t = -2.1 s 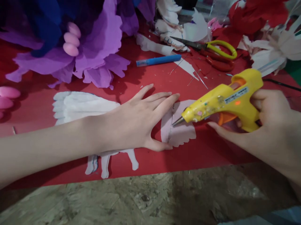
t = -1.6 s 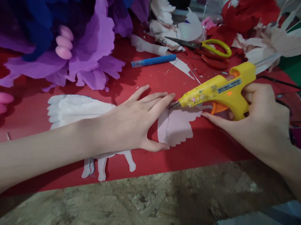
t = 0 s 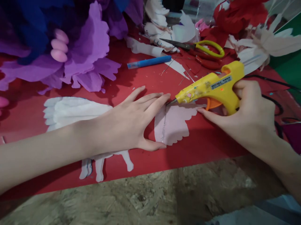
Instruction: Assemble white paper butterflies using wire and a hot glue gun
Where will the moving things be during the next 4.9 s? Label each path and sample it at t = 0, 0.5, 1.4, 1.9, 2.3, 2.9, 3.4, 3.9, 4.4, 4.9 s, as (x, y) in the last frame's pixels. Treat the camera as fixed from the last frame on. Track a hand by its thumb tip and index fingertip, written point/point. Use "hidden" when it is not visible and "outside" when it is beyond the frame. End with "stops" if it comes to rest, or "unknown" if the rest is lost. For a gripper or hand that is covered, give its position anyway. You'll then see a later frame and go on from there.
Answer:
yellow hot glue gun: (215, 87) (213, 99) (219, 88) (235, 73) (245, 76) (249, 80) stops
white scalloped paper wing cutout: (142, 47) (142, 47) (142, 47) (142, 47) (142, 47) (142, 47) (149, 16) (162, 47) (173, 115) (177, 120)
right hand: (199, 110)/(226, 90) (199, 121)/(222, 96) (202, 111)/(229, 89) (217, 92)/(238, 83) (230, 89)/(244, 87) (169, 47)/(173, 54) (157, 10)/(162, 17) unknown

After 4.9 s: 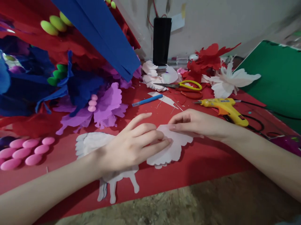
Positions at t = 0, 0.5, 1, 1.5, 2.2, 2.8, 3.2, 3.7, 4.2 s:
left hand: (154, 141)/(168, 144) (152, 157)/(162, 165) (154, 152)/(157, 157) (157, 155)/(159, 159) (155, 157)/(157, 162) (158, 165)/(163, 162) (151, 166)/(165, 148) (150, 181)/(165, 168) (149, 165)/(157, 160)
right hand: (165, 133)/(168, 136) (166, 131)/(168, 134) (165, 130)/(168, 131) (165, 131)/(167, 131) (165, 131)/(168, 130) (165, 130)/(168, 130) (164, 130)/(167, 130) (170, 120)/(169, 122) (170, 151)/(157, 142)

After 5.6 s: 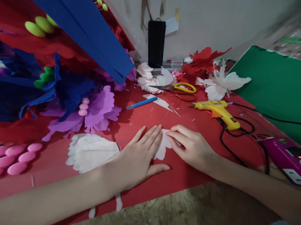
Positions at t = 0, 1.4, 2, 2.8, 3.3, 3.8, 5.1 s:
white paper butterfly cutout with tails: (162, 147) (170, 141) (171, 143) (168, 157) (169, 158) (168, 153) (168, 152)
white scalloped paper wing cutout: (161, 146) (161, 146) (161, 145) (151, 150) (151, 149) (155, 146) (155, 145)
thin white wire: hidden hidden (169, 102) hidden hidden (157, 144) (159, 144)
left hand: (171, 169)/(163, 134) (171, 171)/(166, 134) (169, 161)/(166, 144) (150, 140)/(154, 143) (151, 152)/(154, 143) (152, 157)/(155, 140) (152, 157)/(158, 138)
right hand: (171, 138)/(166, 136) (156, 101)/(153, 103) (166, 83)/(160, 85) (157, 146)/(154, 147) (155, 148)/(154, 151) (164, 135)/(161, 137) (167, 131)/(168, 134)

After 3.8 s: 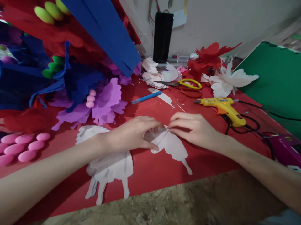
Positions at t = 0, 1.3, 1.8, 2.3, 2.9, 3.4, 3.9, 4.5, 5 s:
white paper butterfly cutout with tails: (174, 147) (173, 145) (174, 145) (172, 144) (178, 128) (179, 129) (185, 138) (185, 138) (188, 138)
white scalloped paper wing cutout: (160, 139) (160, 138) (160, 140) (158, 137) (166, 125) (164, 127) (157, 121) stops
thin white wire: (163, 137) (164, 138) (165, 135) (174, 141) (189, 150) (190, 158) (195, 164) hidden hidden
left hand: (158, 150)/(161, 134) (158, 150)/(163, 132) (161, 141)/(165, 132) (161, 127)/(163, 129) (170, 138)/(175, 143) (158, 117)/(166, 114) (191, 152)/(183, 140) (184, 145)/(182, 141) (190, 144)/(185, 139)
right hand: (170, 129)/(167, 131) (173, 126)/(173, 128) (172, 126)/(172, 129) (187, 120)/(184, 126) (198, 135)/(198, 141) (197, 143)/(198, 148) (201, 148)/(199, 153) unknown

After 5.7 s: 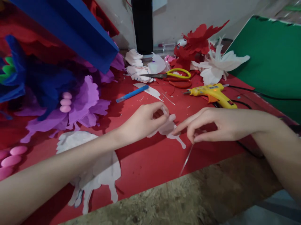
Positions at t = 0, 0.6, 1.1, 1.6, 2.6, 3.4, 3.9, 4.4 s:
white paper butterfly cutout with tails: (168, 129) (170, 137) (170, 141) (168, 141) (173, 140) (166, 133) (168, 132) (166, 129)
white scalloped paper wing cutout: (161, 119) (154, 125) (152, 131) (153, 129) (159, 137) (159, 134) (161, 135) (159, 137)
thin white wire: (187, 159) (174, 163) (172, 164) (165, 161) (165, 139) (162, 140) (163, 139) (161, 134)
left hand: (167, 116)/(167, 122) (146, 110)/(156, 98) (146, 114)/(148, 117) (146, 113)/(160, 114) (165, 162)/(160, 127) (157, 140)/(155, 123) (158, 138)/(159, 123) (168, 150)/(159, 115)
right hand: (191, 142)/(193, 147) (184, 143)/(184, 150) (181, 144)/(181, 151) (176, 143)/(177, 150) (171, 125)/(168, 129) (170, 129)/(164, 130) (171, 132)/(164, 130) (171, 139)/(164, 140)

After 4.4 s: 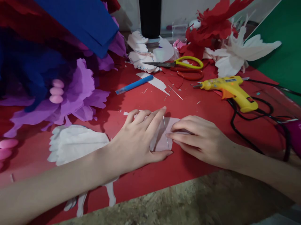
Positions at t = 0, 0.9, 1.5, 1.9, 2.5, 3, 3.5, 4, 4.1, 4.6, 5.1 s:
yellow hot glue gun: (230, 86) (230, 86) (230, 86) (230, 86) (230, 86) (230, 86) (228, 86) (265, 57) (254, 58) (216, 96) (203, 110)
left hand: (173, 151)/(164, 111) (170, 148)/(166, 112) (170, 151)/(166, 114) (171, 150)/(167, 113) (169, 150)/(167, 117) (170, 150)/(165, 121) (169, 150)/(165, 122) (170, 150)/(165, 121) (169, 151)/(164, 122) (171, 151)/(165, 115) (171, 151)/(165, 116)
right hand: (177, 139)/(169, 139) (178, 140)/(167, 139) (178, 140)/(167, 138) (178, 139)/(167, 138) (179, 139)/(169, 139) (248, 79)/(237, 78) (231, 98)/(234, 94) (250, 87)/(261, 72) (240, 90)/(251, 77) (199, 120)/(218, 100) (203, 120)/(222, 120)

